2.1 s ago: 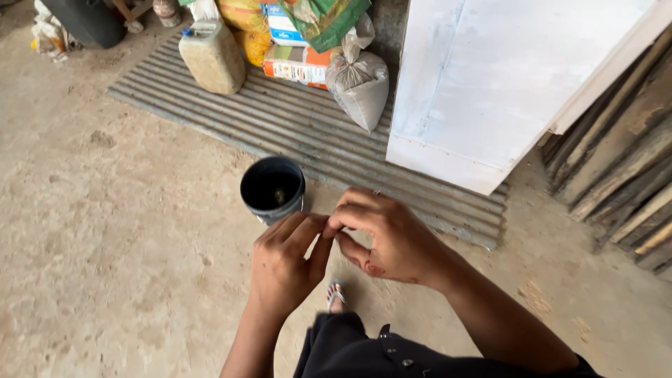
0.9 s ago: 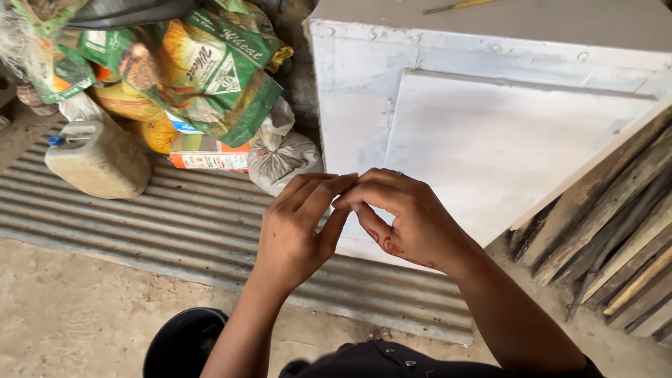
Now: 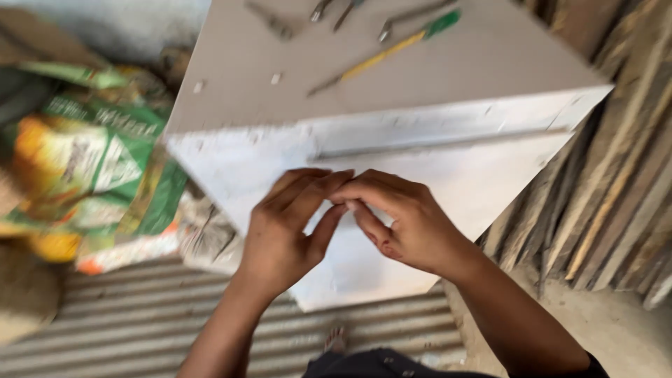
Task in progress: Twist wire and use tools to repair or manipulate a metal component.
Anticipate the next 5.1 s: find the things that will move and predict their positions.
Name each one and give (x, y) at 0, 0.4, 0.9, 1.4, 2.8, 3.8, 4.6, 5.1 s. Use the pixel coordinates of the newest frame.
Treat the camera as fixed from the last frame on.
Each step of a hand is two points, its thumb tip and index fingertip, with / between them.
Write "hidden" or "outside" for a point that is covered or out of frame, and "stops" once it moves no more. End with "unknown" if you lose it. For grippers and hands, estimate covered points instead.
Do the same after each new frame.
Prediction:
long screwdriver with yellow shaft and green handle: (386, 53) (386, 53) (386, 53) (340, 65) (471, 234) hidden hidden hidden
left hand: (344, 205)/(346, 175) (328, 105)/(327, 78) (335, 101)/(328, 68) (318, 100)/(335, 75) (423, 177)/(442, 191) unknown
right hand: (354, 203)/(337, 192) (349, 117)/(323, 99) (357, 97)/(330, 77) (376, 78)/(359, 69) (523, 262)/(519, 228) unknown

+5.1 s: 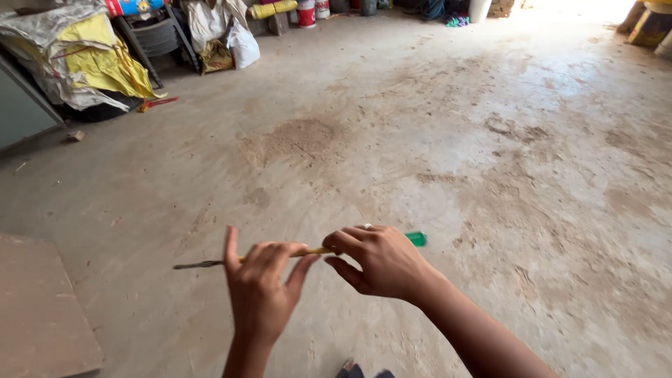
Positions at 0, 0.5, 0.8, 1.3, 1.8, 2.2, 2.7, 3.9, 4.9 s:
long screwdriver with yellow shaft and green handle: (301, 252) (338, 150) (350, 119) (377, 75) (410, 49) (441, 37) (476, 9) outside outside
left hand: (314, 256)/(303, 248) (344, 147)/(333, 153) (357, 117)/(345, 122) (387, 81)/(381, 74) (421, 52)/(415, 47) (449, 36)/(441, 36) (481, 9)/(472, 12) outside outside
right hand: (329, 261)/(330, 250) (353, 152)/(357, 152) (362, 121)/(365, 119) (398, 80)/(397, 77) (441, 58)/(427, 48) (465, 42)/(456, 34) (491, 9)/(491, 8) outside outside

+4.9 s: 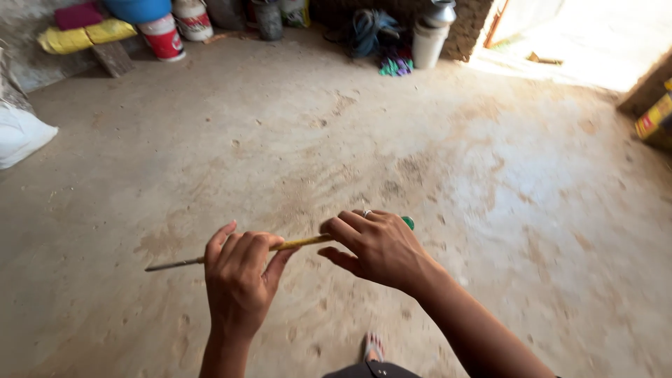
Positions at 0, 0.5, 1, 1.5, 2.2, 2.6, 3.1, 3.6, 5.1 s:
long screwdriver with yellow shaft and green handle: (284, 246) (287, 146) (242, 69) (233, 30) outside outside outside outside outside
left hand: (292, 248)/(278, 242) (300, 150)/(282, 125) (246, 66)/(239, 53) (246, 34)/(232, 16) outside outside outside outside outside
right hand: (322, 252)/(331, 235) (322, 147)/(328, 142) (270, 70)/(274, 69) (255, 33)/(257, 31) outside outside outside outside outside

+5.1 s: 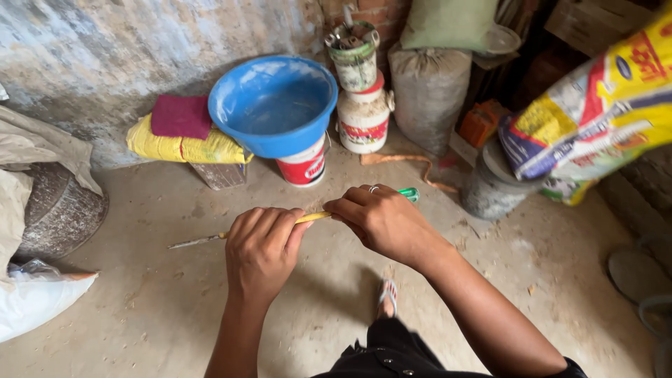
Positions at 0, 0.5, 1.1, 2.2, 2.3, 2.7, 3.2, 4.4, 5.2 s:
long screwdriver with yellow shaft and green handle: (299, 219) (326, 99) (306, 48) outside outside (314, 9) (322, 35) hidden (319, 23)
left hand: (307, 223)/(299, 214) (329, 107)/(321, 99) (312, 53)/(303, 48) outside outside (313, 7)/(314, 4) (322, 30)/(324, 30) (317, 1)/outside (248, 5)/(244, 2)
right hand: (343, 220)/(330, 207) (352, 96)/(348, 87) (330, 49)/(326, 42) (315, 2)/outside (319, 2)/outside (326, 17)/(325, 15) (330, 43)/(325, 40) (320, 13)/(319, 10) (257, 8)/(253, 2)

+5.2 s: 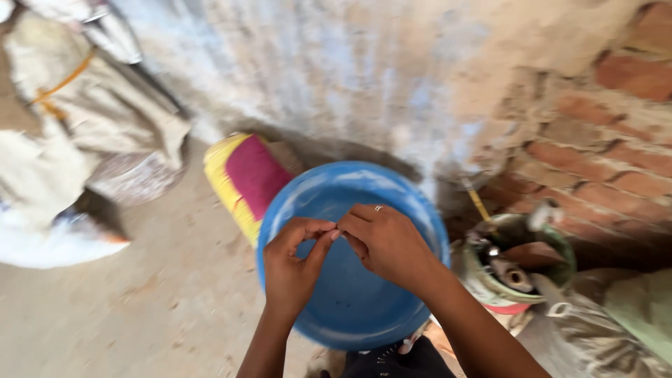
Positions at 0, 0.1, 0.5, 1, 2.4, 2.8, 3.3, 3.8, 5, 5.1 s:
left hand: (333, 232)/(329, 224) (294, 252)/(294, 240) (151, 357)/(138, 348) outside outside unknown
right hand: (349, 238)/(345, 232) (305, 259)/(307, 253) (153, 366)/(151, 357) outside outside unknown

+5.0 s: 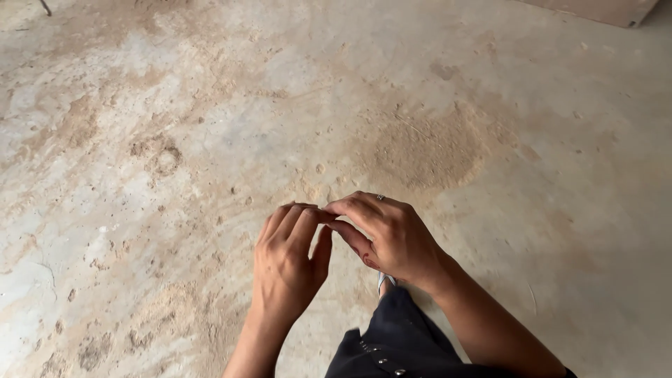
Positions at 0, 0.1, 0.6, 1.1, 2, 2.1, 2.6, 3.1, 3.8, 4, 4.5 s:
left hand: (324, 229)/(319, 221) (325, 190)/(321, 181) (331, 75)/(324, 61) (301, 25)/(297, 12) outside outside outside outside outside outside outside
right hand: (333, 227)/(330, 210) (329, 190)/(328, 173) (334, 71)/(330, 58) (303, 22)/(302, 12) outside outside outside outside outside outside outside

